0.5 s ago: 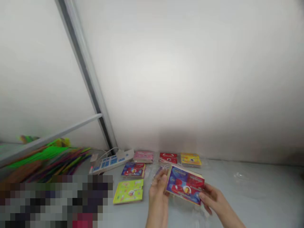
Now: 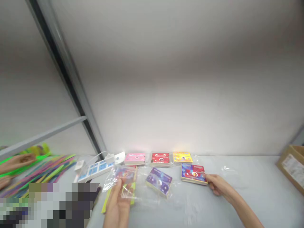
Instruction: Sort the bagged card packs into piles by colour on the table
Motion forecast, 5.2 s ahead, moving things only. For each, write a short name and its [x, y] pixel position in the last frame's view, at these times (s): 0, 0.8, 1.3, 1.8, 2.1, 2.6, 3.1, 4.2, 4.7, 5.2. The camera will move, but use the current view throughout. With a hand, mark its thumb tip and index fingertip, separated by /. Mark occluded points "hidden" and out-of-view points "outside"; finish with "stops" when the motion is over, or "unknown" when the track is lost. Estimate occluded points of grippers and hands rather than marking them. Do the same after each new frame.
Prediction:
purple card pack: [159, 181] [159, 181] [162, 184] [162, 185] [165, 190] [197, 202] [188, 194] [234, 202] [164, 184] [156, 179]
clear plastic bag: [129, 188] [184, 187] [225, 175] [225, 175] hidden hidden hidden hidden hidden hidden
clear plastic bag: [160, 182] [160, 182] [164, 186] [164, 186] [172, 194] [197, 209] [190, 200] [165, 175] [159, 208] [160, 207]
left hand: [122, 181]/[122, 177] [176, 204]/[172, 185] [164, 209]/[164, 174] [162, 184]/[162, 176] [157, 205]/[166, 178] [183, 195]/[196, 184] [179, 189]/[192, 178] [160, 187]/[160, 165] [145, 227]/[147, 194] outside/[147, 204]
right hand: [202, 174]/[206, 183] [201, 190]/[198, 190] [231, 189]/[227, 184] [221, 206]/[217, 203] [203, 204]/[198, 204] [201, 195]/[196, 201] [198, 196]/[189, 196] [242, 200]/[241, 209] [175, 176]/[175, 186] [184, 191]/[178, 182]

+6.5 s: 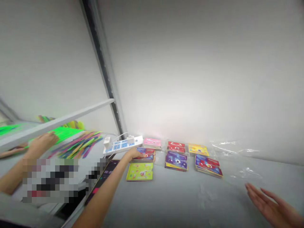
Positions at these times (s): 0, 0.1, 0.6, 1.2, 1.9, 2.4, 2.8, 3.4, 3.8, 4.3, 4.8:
red and blue card pack: hidden hidden [147, 155] [142, 154] [186, 176] [188, 169] [186, 170] [182, 179] [216, 177] [263, 223] [239, 200]
clear plastic bag: hidden hidden [150, 156] [147, 154] [187, 176] [191, 171] [188, 172] [182, 180] [170, 172] [210, 166] [231, 153]

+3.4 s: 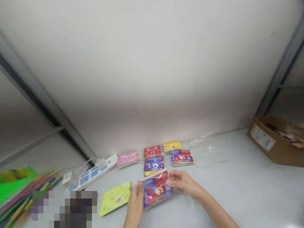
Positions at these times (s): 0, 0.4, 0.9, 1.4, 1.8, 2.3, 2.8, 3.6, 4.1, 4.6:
red and blue card pack: [156, 189] [184, 171] [221, 195] [205, 183] [158, 196] [111, 174] [120, 176] [128, 175] [130, 175] [126, 174]
clear plastic bag: [160, 189] [146, 186] [183, 161] [195, 142] stops
left hand: [146, 181]/[149, 184] [127, 181]/[131, 186] [174, 146]/[179, 148] [183, 156]/[189, 162] [157, 188]/[154, 183] [111, 168]/[110, 168] [119, 170]/[120, 171] [125, 171]/[123, 172] [127, 172]/[125, 172] [144, 180]/[147, 164]
right hand: [167, 182]/[164, 180] [195, 169]/[190, 168] [233, 192]/[227, 191] [217, 183]/[214, 183] [170, 192]/[168, 190] [176, 191]/[170, 184] [181, 184]/[176, 179] [157, 166]/[158, 157] [156, 170]/[155, 159] [157, 168]/[156, 159]

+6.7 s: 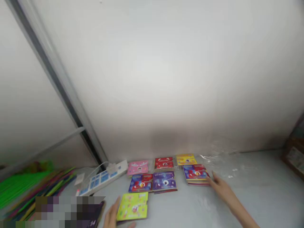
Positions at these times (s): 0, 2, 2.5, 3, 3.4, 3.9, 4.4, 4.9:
yellow card pack: [187, 160] hidden [185, 147] [187, 217] outside [188, 208] [200, 193] [207, 180]
clear plastic bag: [188, 161] hidden [185, 148] [189, 210] [193, 226] [192, 207] [200, 191] [206, 181]

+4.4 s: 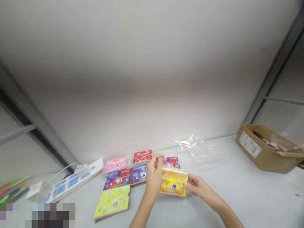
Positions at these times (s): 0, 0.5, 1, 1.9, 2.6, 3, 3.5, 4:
yellow card pack: [173, 182] [181, 166] [179, 168] [176, 174] [187, 174] [194, 163] [165, 151] [166, 152]
clear plastic bag: [173, 180] [179, 169] [178, 170] [175, 174] [160, 161] [132, 148] [99, 149] [98, 150]
left hand: [162, 157]/[164, 158] [168, 160]/[169, 171] [166, 160]/[167, 170] [161, 161]/[160, 172] [145, 153]/[144, 165] [117, 151]/[121, 157] [83, 161]/[90, 163] [86, 160]/[94, 163]
right hand: [184, 184]/[178, 183] [190, 174]/[193, 188] [187, 178]/[183, 181] [188, 179]/[186, 182] [199, 174]/[194, 174] [206, 164]/[202, 164] [174, 147]/[173, 147] [174, 148]/[174, 148]

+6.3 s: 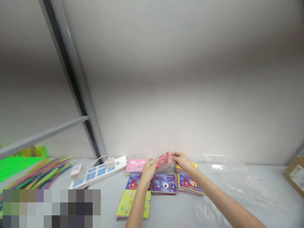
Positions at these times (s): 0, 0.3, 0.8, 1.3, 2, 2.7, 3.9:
red card pack: [162, 161] [161, 154] [169, 156] [196, 176] [241, 204] [245, 195] hidden
clear plastic bag: [163, 161] [162, 154] [175, 157] [195, 177] [188, 169] [202, 174] [171, 154]
left hand: [157, 159]/[156, 158] [156, 154]/[159, 156] [161, 151]/[163, 155] [184, 162]/[188, 167] [174, 160]/[177, 167] [189, 166]/[191, 155] [147, 148]/[152, 144]
right hand: [169, 155]/[168, 156] [168, 148]/[165, 145] [197, 164]/[192, 164] [207, 183]/[195, 179] [254, 212]/[244, 209] [258, 207]/[249, 201] unknown

